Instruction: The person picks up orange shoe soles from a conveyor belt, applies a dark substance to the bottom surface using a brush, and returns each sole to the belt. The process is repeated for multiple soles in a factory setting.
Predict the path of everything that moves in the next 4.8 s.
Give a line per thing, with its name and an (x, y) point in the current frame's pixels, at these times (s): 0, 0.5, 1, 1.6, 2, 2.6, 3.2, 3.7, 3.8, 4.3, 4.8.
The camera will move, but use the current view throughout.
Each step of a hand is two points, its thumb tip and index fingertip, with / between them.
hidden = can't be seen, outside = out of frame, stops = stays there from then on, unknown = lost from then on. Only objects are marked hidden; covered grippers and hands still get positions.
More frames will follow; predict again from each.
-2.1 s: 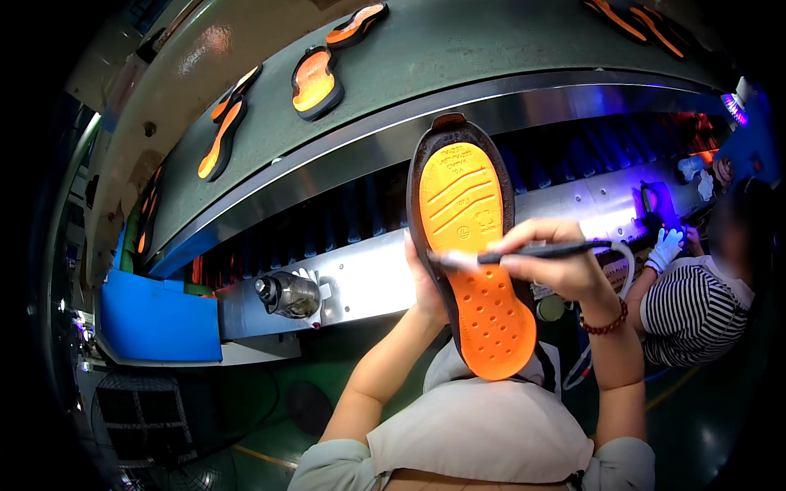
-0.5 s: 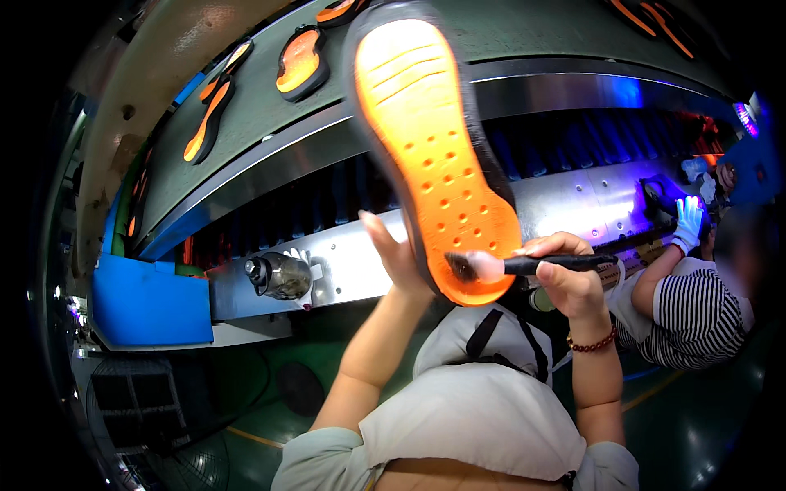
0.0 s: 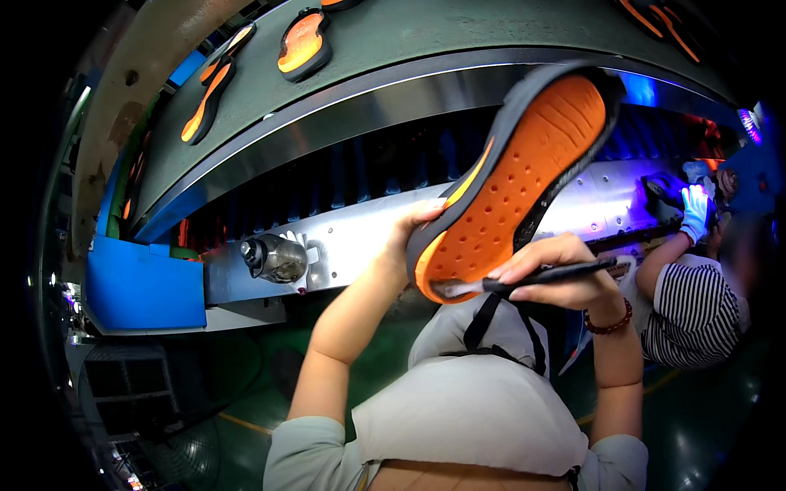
black-handled glue brush: (522, 280) (548, 296) (564, 304) (582, 307) (577, 308) (498, 282) (560, 327) (585, 297) (586, 292) (593, 277) (596, 282)
orange and black shoe sole: (513, 184) (503, 263) (482, 270) (470, 279) (478, 274) (455, 263) (527, 200) (611, 39) (605, 37) (612, 43) (612, 43)
orange and black shoe sole: (641, 17) (641, 17) (641, 17) (641, 17) (641, 17) (641, 17) (641, 17) (641, 17) (641, 17) (674, 58) (697, 92)
left hand: (427, 210)/(471, 201) (467, 240)/(482, 253) (428, 247)/(442, 254) (395, 258)/(417, 266) (411, 259)/(438, 267) (412, 256)/(445, 260) (454, 179)/(506, 194) (619, 55)/(568, 28) (619, 61)/(570, 23) (666, 83)/(662, 52) (680, 109)/(676, 99)
right hand: (517, 294)/(510, 281) (538, 318)/(525, 311) (553, 317)/(544, 307) (575, 319)/(568, 306) (564, 317)/(557, 304) (488, 281)/(487, 271) (560, 319)/(560, 315) (580, 291)/(579, 285) (581, 288)/(580, 282) (592, 277)/(589, 273) (594, 279)/(590, 274)

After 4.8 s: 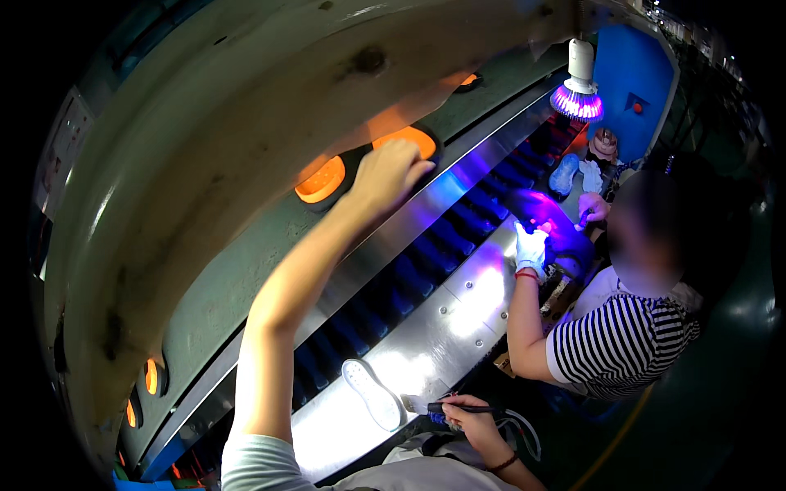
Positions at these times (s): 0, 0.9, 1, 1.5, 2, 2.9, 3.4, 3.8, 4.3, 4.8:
black-handled glue brush: (452, 408) (456, 420) (439, 418) (350, 455) (315, 458) (318, 457) outside (347, 479) outside (364, 462)
orange and black shoe sole: (405, 142) (348, 413) (312, 437) (321, 469) (333, 473) (316, 470) (300, 463) (289, 459) (272, 455) (255, 445)
left hand: (424, 167)/(412, 161) (336, 463)/(343, 418) (291, 463)/(316, 437) (276, 448)/(304, 430) (288, 459)/(314, 430) (266, 453)/(290, 424) (248, 452)/(272, 415) (235, 456)/(256, 414) (223, 453)/(235, 417) (208, 438)/(221, 407)
right hand: (446, 408)/(441, 405) (427, 421)/(426, 414) (427, 420)/(425, 410) (346, 459)/(340, 448) (310, 463)/(305, 457) (313, 464)/(305, 458) outside (352, 490)/(340, 486) outside (370, 467)/(356, 459)

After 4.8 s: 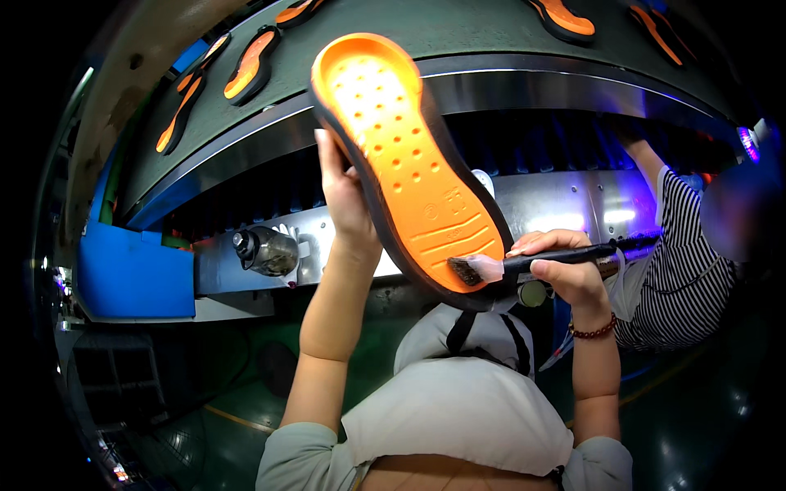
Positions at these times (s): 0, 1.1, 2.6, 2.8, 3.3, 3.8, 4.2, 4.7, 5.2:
black-handled glue brush: (533, 261) (480, 272) (540, 247) (547, 232) (528, 218) (516, 174) (511, 263) (524, 188) (524, 214)
orange and black shoe sole: (411, 172) (440, 127) (489, 235) (469, 232) (456, 211) (478, 231) (449, 218) (473, 229) (484, 243)
left hand: (310, 147)/(377, 112) (367, 187)/(410, 160) (446, 213)/(466, 218) (407, 215)/(433, 214) (401, 180)/(458, 177) (430, 200)/(492, 204) (398, 197)/(467, 193) (421, 204)/(499, 205) (400, 186)/(423, 156)
right hand: (534, 271)/(525, 254) (482, 279)/(477, 261) (531, 276)/(516, 267) (540, 252)/(526, 240) (519, 230)/(513, 212) (501, 175)/(499, 163) (500, 261)/(495, 252) (521, 197)/(514, 186) (529, 213)/(520, 204)

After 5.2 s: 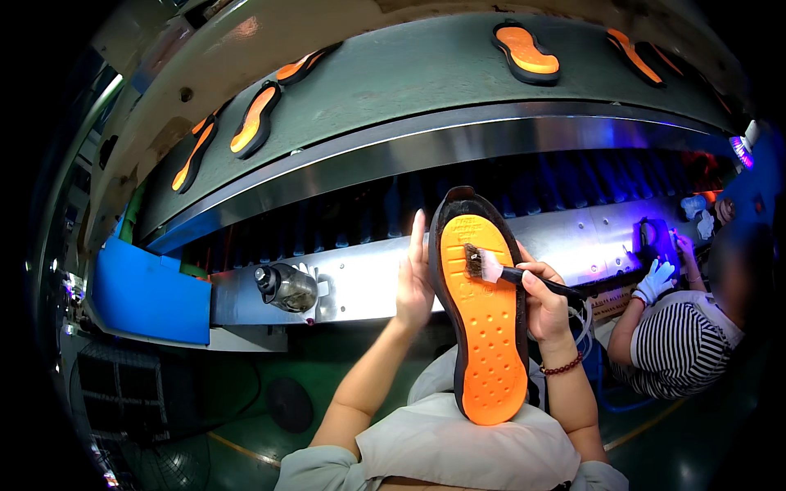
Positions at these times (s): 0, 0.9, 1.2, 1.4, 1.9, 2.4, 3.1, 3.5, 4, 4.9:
black-handled glue brush: (522, 277) (522, 279) (521, 275) (523, 276) (530, 288) (523, 341) (540, 313) (518, 323) (533, 349) (566, 351)
orange and black shoe sole: (481, 307) (482, 305) (480, 301) (481, 297) (480, 294) (447, 275) (412, 248) (418, 225) (457, 202) (526, 307)
left hand: (402, 253)/(426, 220) (418, 234)/(443, 204) (395, 266)/(471, 236) (403, 266)/(473, 240) (405, 265)/(466, 240) (373, 258)/(414, 219) (327, 255)/(355, 194) (399, 278)/(465, 221) (417, 263)/(460, 237) (498, 302)/(506, 304)
right hand: (527, 277)/(519, 268) (524, 279)/(518, 269) (523, 276)/(516, 265) (518, 281)/(516, 267) (519, 303)/(515, 290) (519, 341)/(514, 324) (536, 331)/(533, 314) (512, 335)/(509, 317) (527, 355)/(520, 343) (560, 361)/(549, 357)

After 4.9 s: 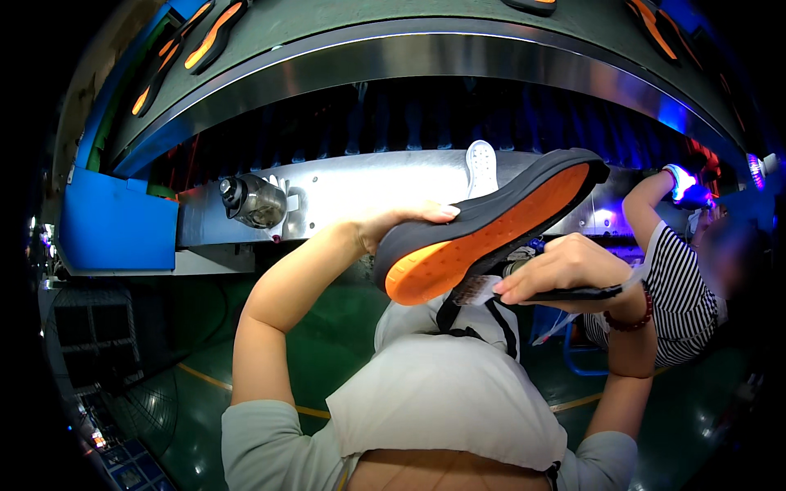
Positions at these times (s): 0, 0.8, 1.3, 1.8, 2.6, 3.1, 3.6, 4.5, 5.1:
black-handled glue brush: (534, 292) (572, 262) (587, 262) (531, 212) (561, 178) (524, 227) (576, 242) (537, 261) (528, 252)
orange and black shoe sole: (489, 228) (480, 223) (460, 227) (473, 200) (459, 193) (457, 189) outside outside outside
left hand: (454, 214)/(466, 224) (394, 211)/(410, 216) (371, 201)/(395, 210) (411, 193)/(444, 197) (408, 191)/(442, 196) (405, 192)/(443, 197) outside (331, 14)/(321, 8) outside
right hand: (526, 304)/(511, 295) (562, 285)/(556, 270) (576, 268)/(570, 256) (524, 217)/(515, 204) (549, 177)/(543, 171) (524, 230)/(516, 219) (575, 233)/(569, 225) (543, 259)/(539, 252) (535, 250)/(531, 244)

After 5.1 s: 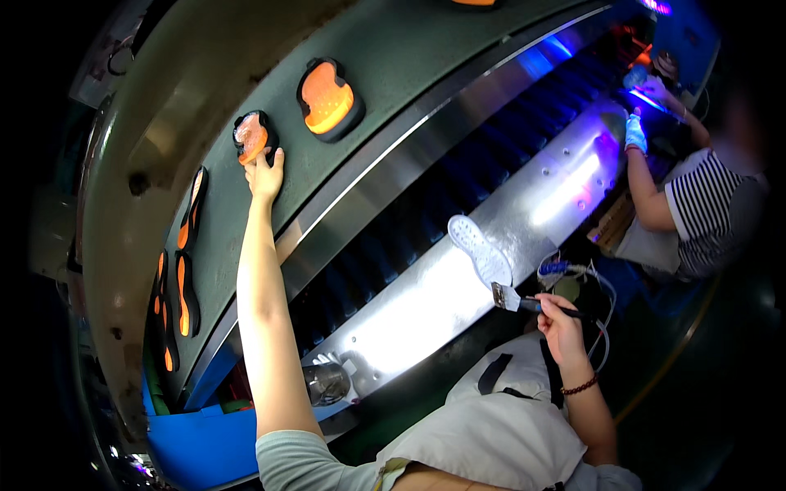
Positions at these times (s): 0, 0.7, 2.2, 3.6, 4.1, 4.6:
black-handled glue brush: (540, 307) (550, 240) (548, 242) (522, 276) (485, 234) (498, 319)
orange and black shoe sole: (254, 137) hidden (263, 154) stops
orange and black shoe sole: hidden hidden (395, 119) (482, 314) (495, 303) (445, 292)
left hand: (282, 153)/(266, 145) (268, 146)/(255, 140) (366, 183)/(385, 164) (402, 325)/(433, 287) (415, 306)/(459, 262) (383, 306)/(418, 259)
right hand: (545, 301)/(539, 297) (551, 238)/(545, 237) (540, 244)/(538, 238) (519, 279)/(510, 270) (477, 242)/(472, 238) (489, 320)/(484, 312)

